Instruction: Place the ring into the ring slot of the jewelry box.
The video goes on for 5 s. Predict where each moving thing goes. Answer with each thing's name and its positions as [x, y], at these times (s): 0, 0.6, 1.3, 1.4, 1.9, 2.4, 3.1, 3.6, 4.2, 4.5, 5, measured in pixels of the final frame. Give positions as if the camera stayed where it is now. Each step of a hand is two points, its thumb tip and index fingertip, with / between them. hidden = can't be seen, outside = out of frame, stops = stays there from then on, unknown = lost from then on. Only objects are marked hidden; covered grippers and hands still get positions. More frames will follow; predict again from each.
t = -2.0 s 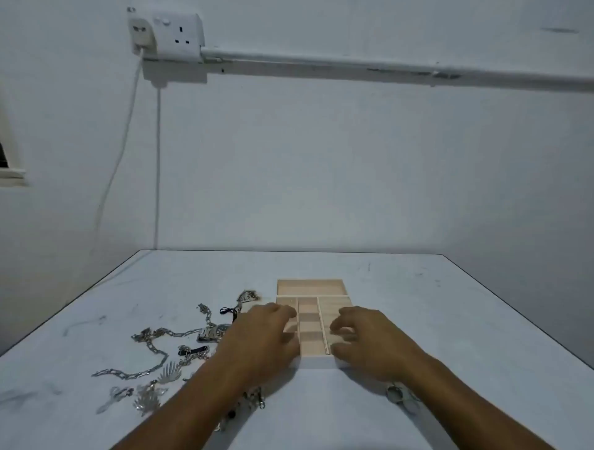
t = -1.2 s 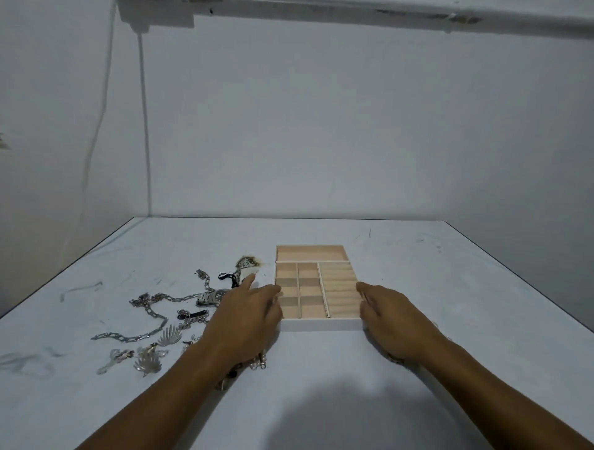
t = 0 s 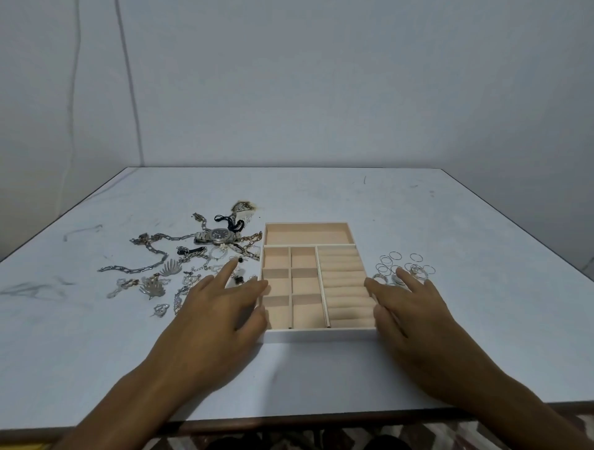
white jewelry box with beige lining: [315, 278] [315, 291] stops
thin metal ring: hidden hidden hidden hidden hidden hidden [332, 243] [324, 257] [327, 262] [328, 263] [331, 266]
thin metal ring: hidden hidden hidden hidden [395, 287] [396, 287] [382, 270] [376, 266] [369, 264] [368, 265] [364, 265]
left hand: [257, 303]/[272, 273] [269, 315]/[272, 295] [378, 257]/[378, 251] [378, 260]/[379, 252] [384, 266]/[377, 260] [381, 259]/[379, 258] [333, 241]/[331, 238] [327, 251]/[328, 250] [323, 257]/[330, 257] [321, 257]/[333, 255] [310, 272]/[340, 258]
right hand: [384, 304]/[361, 282] [374, 316]/[363, 282] [405, 284]/[400, 282] [399, 283]/[397, 281] [395, 283]/[397, 288] [398, 283]/[402, 285] [383, 266]/[387, 267] [379, 260]/[377, 265] [374, 258]/[372, 261] [371, 257]/[369, 261] [368, 258]/[366, 261]

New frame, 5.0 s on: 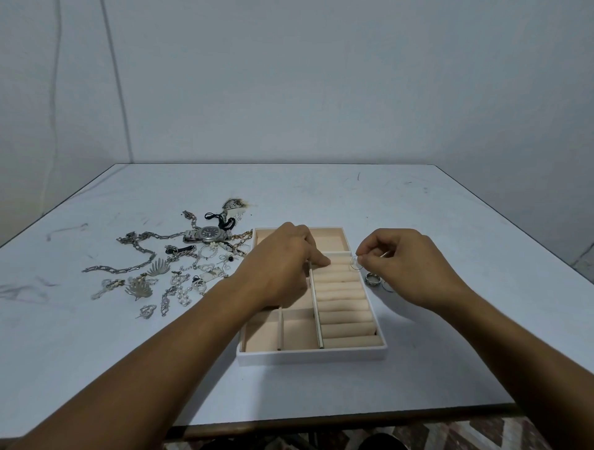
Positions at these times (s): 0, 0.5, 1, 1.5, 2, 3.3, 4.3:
thin metal ring: [356, 264] [350, 263] [334, 260] stops
thin metal ring: hidden hidden hidden hidden hidden [394, 273] [353, 262]
left hand: [302, 271]/[332, 256] [307, 264]/[328, 254] [306, 257]/[320, 251] [304, 250]/[316, 242] [306, 247]/[319, 240] [397, 272]/[394, 267] [355, 254]/[354, 256]
right hand: [361, 256]/[359, 259] [357, 254]/[353, 258] [339, 251]/[334, 256] [344, 259]/[325, 258] [350, 249]/[332, 241] [408, 281]/[415, 290] [409, 278]/[405, 281]

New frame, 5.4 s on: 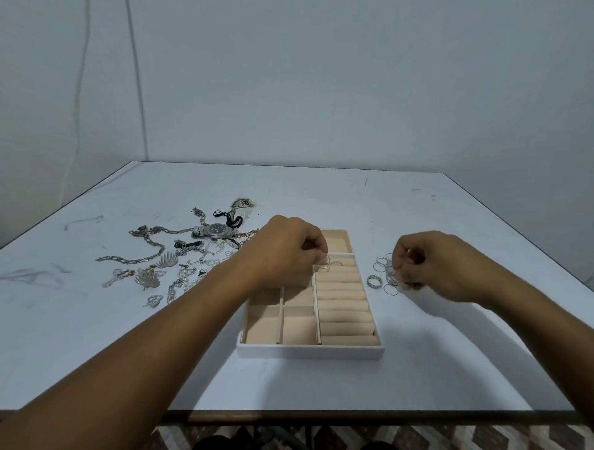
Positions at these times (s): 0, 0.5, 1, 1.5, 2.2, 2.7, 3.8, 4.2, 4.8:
thin metal ring: [396, 271] [350, 254] [348, 261] stops
left hand: [326, 252]/[326, 254] [322, 254]/[321, 253] [322, 256]/[323, 255] [321, 255]/[323, 255] [322, 254]/[325, 255] [321, 262]/[328, 259] [331, 254]/[346, 248] [381, 256]/[384, 245] [378, 260]/[385, 259]
right hand: [402, 272]/[401, 276] [355, 246]/[348, 248] [355, 253]/[346, 256] [358, 252]/[343, 254] [373, 254]/[350, 252] [397, 257]/[379, 263] [409, 263]/[405, 264] [409, 276]/[404, 280] [389, 285]/[392, 291]

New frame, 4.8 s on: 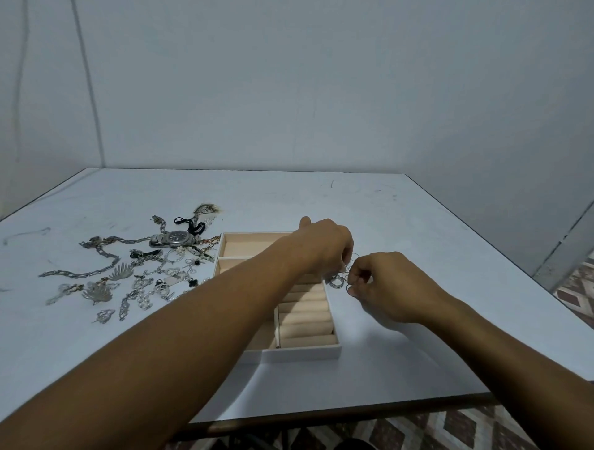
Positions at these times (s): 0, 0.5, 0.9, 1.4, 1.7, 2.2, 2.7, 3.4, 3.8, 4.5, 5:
thin metal ring: hidden [350, 265] [340, 250] [291, 253] [290, 263] [295, 268] [298, 271] stops
thin metal ring: hidden [359, 287] [362, 284] [336, 271] [334, 269] [335, 269] [335, 271] [336, 271] [326, 269] [311, 272] [311, 273]
left hand: [340, 260]/[347, 259] [340, 259]/[350, 257] [338, 248]/[339, 241] [289, 247]/[294, 247] [294, 259]/[293, 258] [301, 265]/[298, 261] [301, 266]/[301, 263] [301, 266]/[313, 262] [288, 257]/[301, 252] [286, 255]/[293, 245] [287, 253]/[297, 244]
right hand: [349, 284]/[353, 289] [359, 287]/[364, 286] [374, 277]/[365, 283] [349, 265]/[341, 268] [345, 262]/[337, 265] [347, 263]/[337, 266] [345, 265]/[336, 267] [347, 266]/[336, 268] [336, 261]/[326, 265] [317, 266]/[307, 269] [322, 268]/[305, 265]

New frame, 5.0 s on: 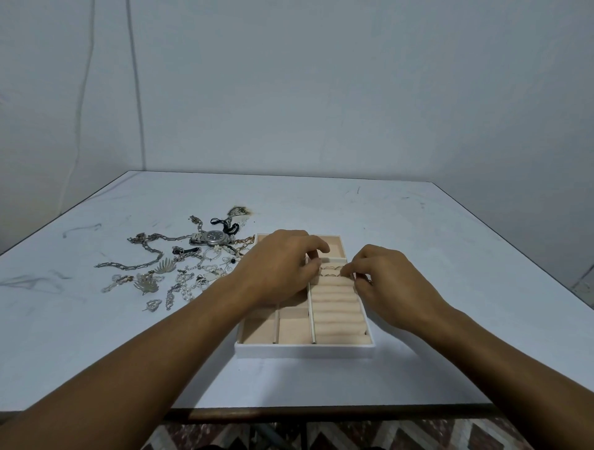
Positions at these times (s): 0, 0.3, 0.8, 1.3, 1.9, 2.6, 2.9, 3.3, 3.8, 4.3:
thin metal ring: hidden hidden [385, 286] [384, 285] [385, 283] [327, 257] [316, 263] [317, 266] stops
left hand: [321, 255]/[330, 247] [325, 254]/[335, 245] [383, 271]/[381, 266] [390, 282]/[380, 275] [377, 265]/[380, 271] [331, 252]/[329, 252] [320, 256]/[319, 256] [321, 259]/[319, 261] [325, 259]/[323, 261] [320, 259]/[320, 263]
right hand: [354, 271]/[336, 268] [357, 272]/[339, 266] [417, 260]/[408, 257] [420, 275]/[408, 272] [414, 279]/[400, 282] [382, 272]/[378, 272] [382, 275]/[376, 270] [384, 279]/[383, 275] [378, 267]/[377, 260] [376, 263]/[384, 263]

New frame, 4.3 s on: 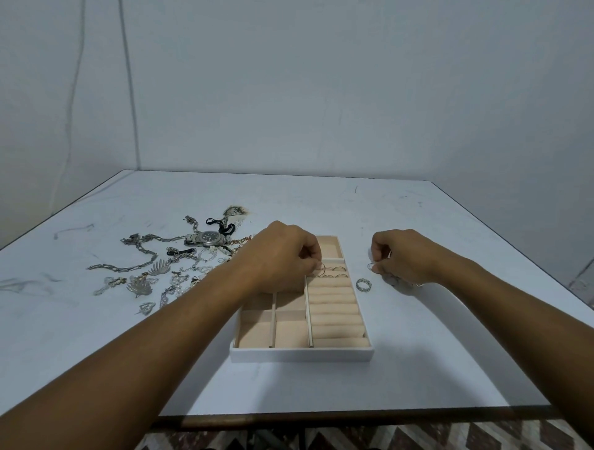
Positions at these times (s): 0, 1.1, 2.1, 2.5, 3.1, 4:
thin metal ring: [318, 269] [316, 278] [315, 285] stops
thin metal ring: [372, 266] [350, 268] [346, 274] [344, 275] [334, 280] [330, 285]
left hand: [317, 260]/[318, 264] [315, 270]/[319, 270] [308, 280]/[323, 281] [306, 286]/[318, 288] [316, 280]/[321, 289] [297, 272]/[313, 265]
right hand: [374, 264]/[382, 264] [351, 261]/[349, 262] [351, 267]/[343, 271] [347, 269]/[340, 271] [340, 270]/[332, 274] [335, 280]/[318, 278]

